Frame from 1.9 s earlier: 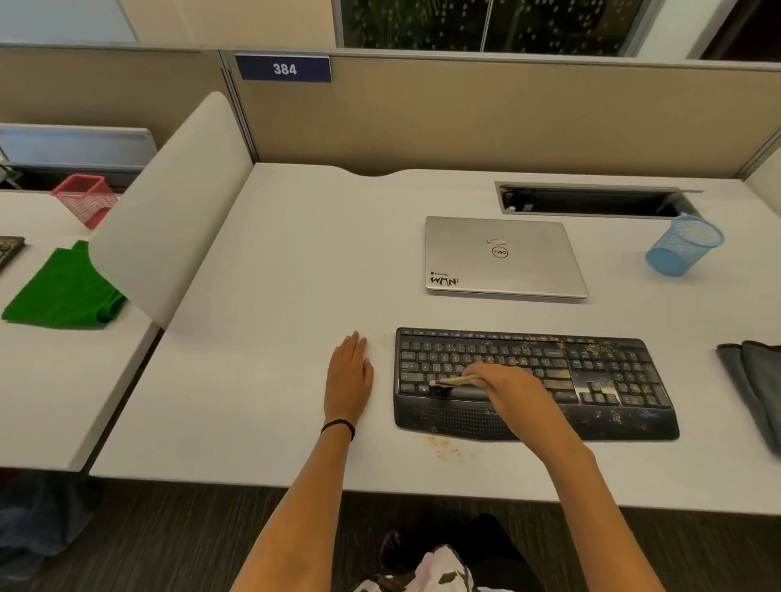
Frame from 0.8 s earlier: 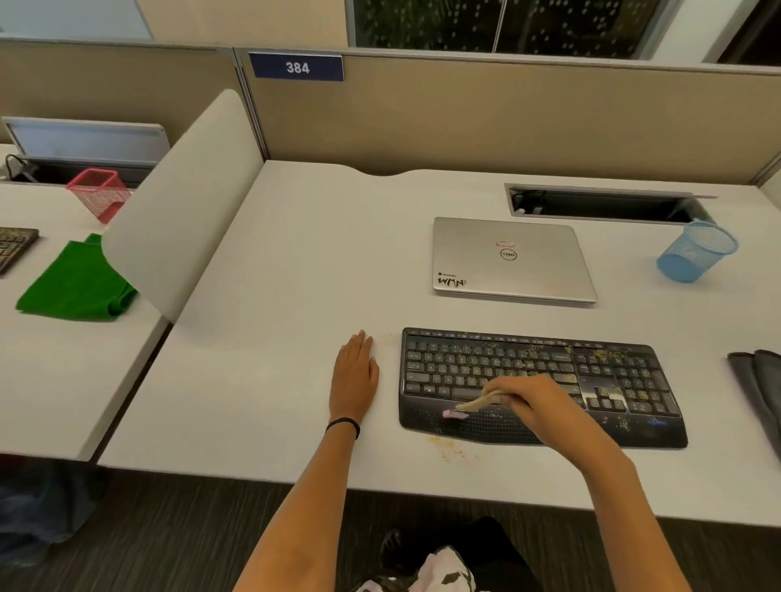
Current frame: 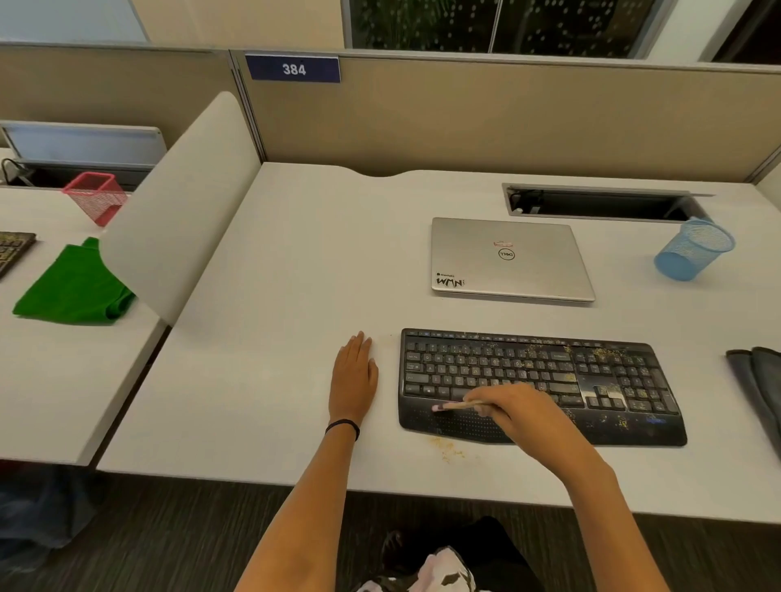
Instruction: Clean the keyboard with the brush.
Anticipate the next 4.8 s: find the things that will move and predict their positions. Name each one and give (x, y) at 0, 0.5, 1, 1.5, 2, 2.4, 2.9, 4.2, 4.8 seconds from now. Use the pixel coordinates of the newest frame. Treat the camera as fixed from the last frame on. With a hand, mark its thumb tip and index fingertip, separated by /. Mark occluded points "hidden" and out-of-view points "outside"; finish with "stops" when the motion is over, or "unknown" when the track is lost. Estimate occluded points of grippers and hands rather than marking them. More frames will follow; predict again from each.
small wooden-handled brush with pink bristles: (461, 405) (452, 397) (446, 416) (453, 430) (471, 413) (482, 421) (499, 412) (504, 446) (501, 413)
right hand: (476, 399)/(458, 395) (472, 401)/(452, 390) (457, 412)/(439, 406) (467, 422)/(447, 418) (493, 417)/(471, 406) (504, 425)/(483, 415) (523, 427)/(502, 412) (515, 447)/(495, 433) (503, 409)/(492, 400)

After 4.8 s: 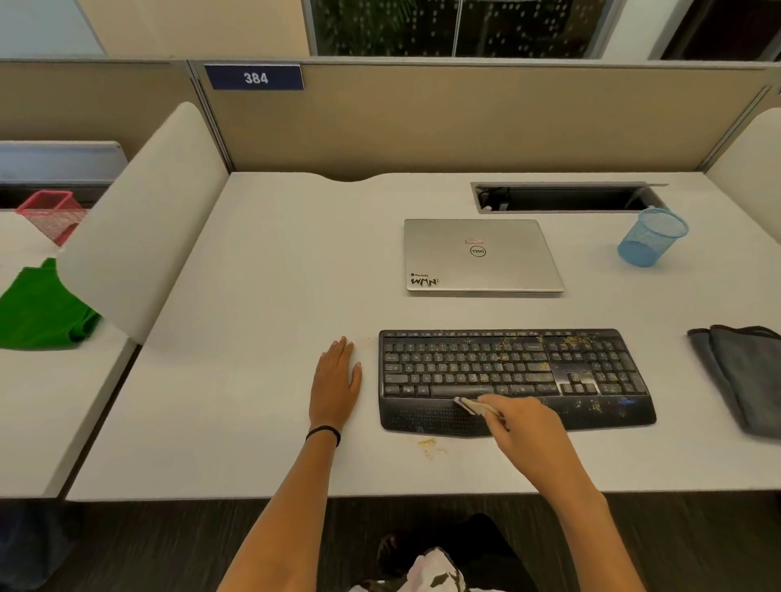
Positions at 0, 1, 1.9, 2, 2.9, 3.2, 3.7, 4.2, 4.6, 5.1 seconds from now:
small wooden-handled brush with pink bristles: (477, 406) (453, 359) (431, 329) (435, 329) (425, 329) (402, 329) (433, 329) (409, 311) (430, 321) (411, 320)
right hand: (478, 402)/(468, 394) (464, 349)/(455, 348) (433, 315)/(426, 317) (441, 310)/(432, 313) (423, 308)/(414, 311) (404, 317)/(397, 321) (428, 309)/(423, 317) (410, 294)/(401, 299) (427, 302)/(418, 309) (417, 305)/(406, 310)

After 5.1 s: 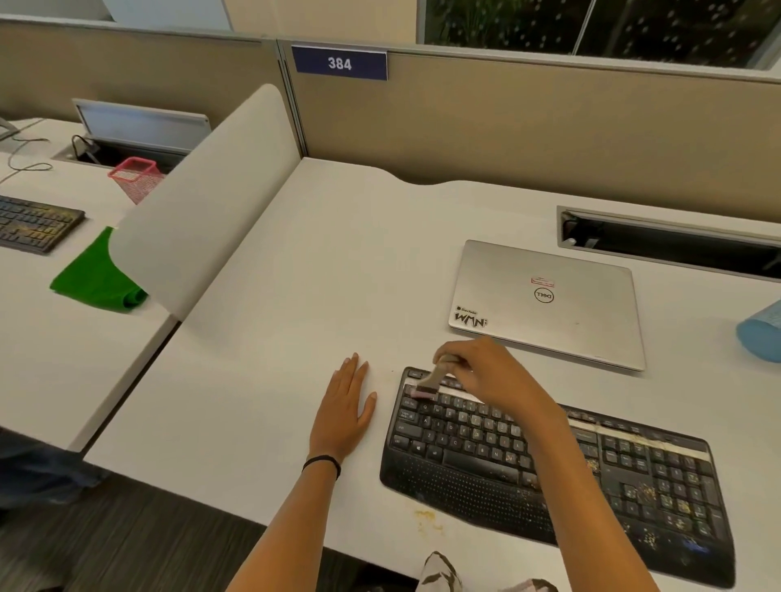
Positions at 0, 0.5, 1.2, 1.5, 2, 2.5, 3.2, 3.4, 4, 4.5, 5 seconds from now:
small wooden-handled brush with pink bristles: (434, 377) (454, 386) (454, 365) (451, 372) (461, 364) (488, 349) (503, 365) (506, 359) (517, 368) (511, 360) (513, 375)
right hand: (445, 361)/(432, 363) (472, 355)/(460, 359) (471, 345)/(460, 348) (469, 350)/(459, 354) (483, 342)/(470, 344) (514, 336)/(499, 330) (526, 350)/(512, 350) (535, 345)/(520, 348) (548, 352)/(532, 355) (546, 347)/(536, 332) (539, 356)/(528, 354)

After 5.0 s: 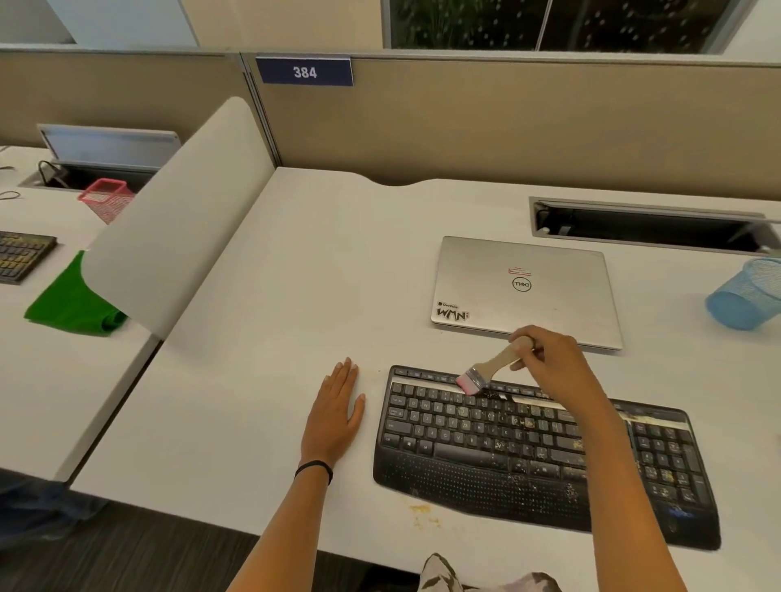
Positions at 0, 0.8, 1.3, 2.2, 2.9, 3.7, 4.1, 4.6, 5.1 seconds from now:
small wooden-handled brush with pink bristles: (494, 364) (515, 361) (504, 370) (523, 372) (513, 360) (510, 344) (514, 364) (523, 358) (524, 359)
right hand: (518, 343)/(507, 342) (539, 340)/(525, 341) (525, 352)/(512, 350) (538, 352)/(526, 350) (536, 349)/(522, 344) (534, 335)/(526, 329) (531, 349)/(520, 349) (551, 341)/(534, 348) (561, 345)/(548, 346)

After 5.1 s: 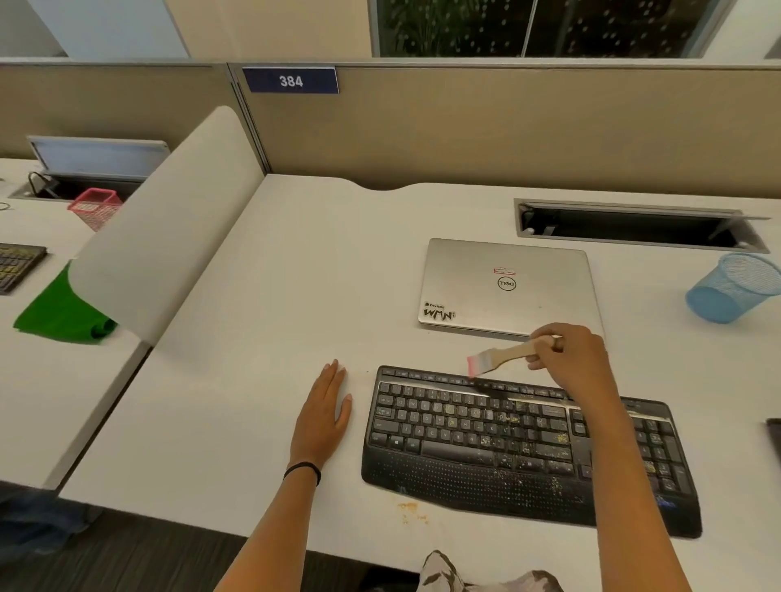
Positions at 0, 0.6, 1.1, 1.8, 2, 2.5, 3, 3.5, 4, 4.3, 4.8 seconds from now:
small wooden-handled brush with pink bristles: (506, 355) (524, 376) (543, 354) (550, 360) (535, 364) (556, 375) (567, 368) (555, 375) (587, 372) (580, 377) (587, 376)
right hand: (541, 341)/(529, 342) (561, 352)/(547, 359) (581, 341)/(568, 344) (585, 344)/(572, 346) (569, 345)/(560, 346) (593, 354)/(583, 354) (608, 348)/(597, 349) (596, 353)/(584, 355) (633, 351)/(616, 358) (625, 357)/(610, 362) (632, 356)/(616, 360)

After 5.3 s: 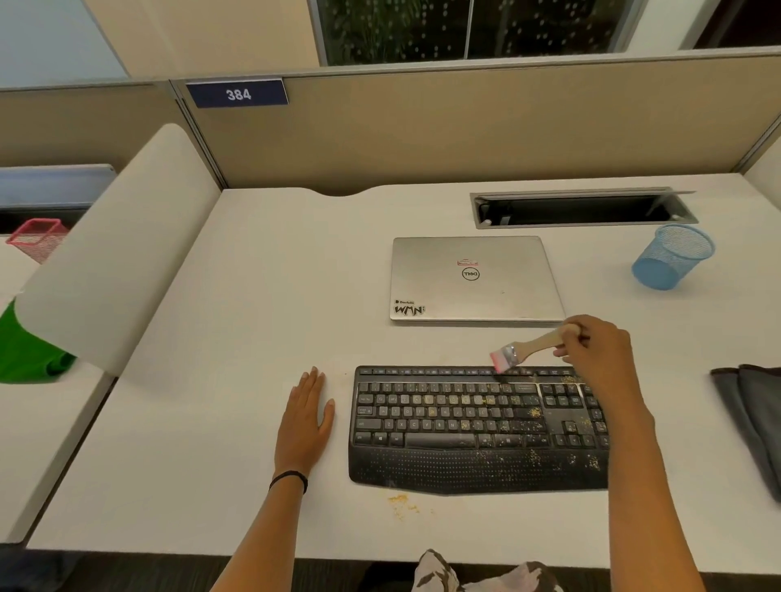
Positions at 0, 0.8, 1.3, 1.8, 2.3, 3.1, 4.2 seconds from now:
small wooden-handled brush with pink bristles: (532, 347) (552, 347) (558, 339) (556, 352) (565, 364) (555, 356) (543, 361)
right hand: (569, 326)/(556, 329) (584, 328)/(574, 329) (593, 326)/(584, 325) (589, 334)/(582, 335) (583, 345)/(579, 344) (567, 341)/(559, 340) (557, 345)/(549, 341)

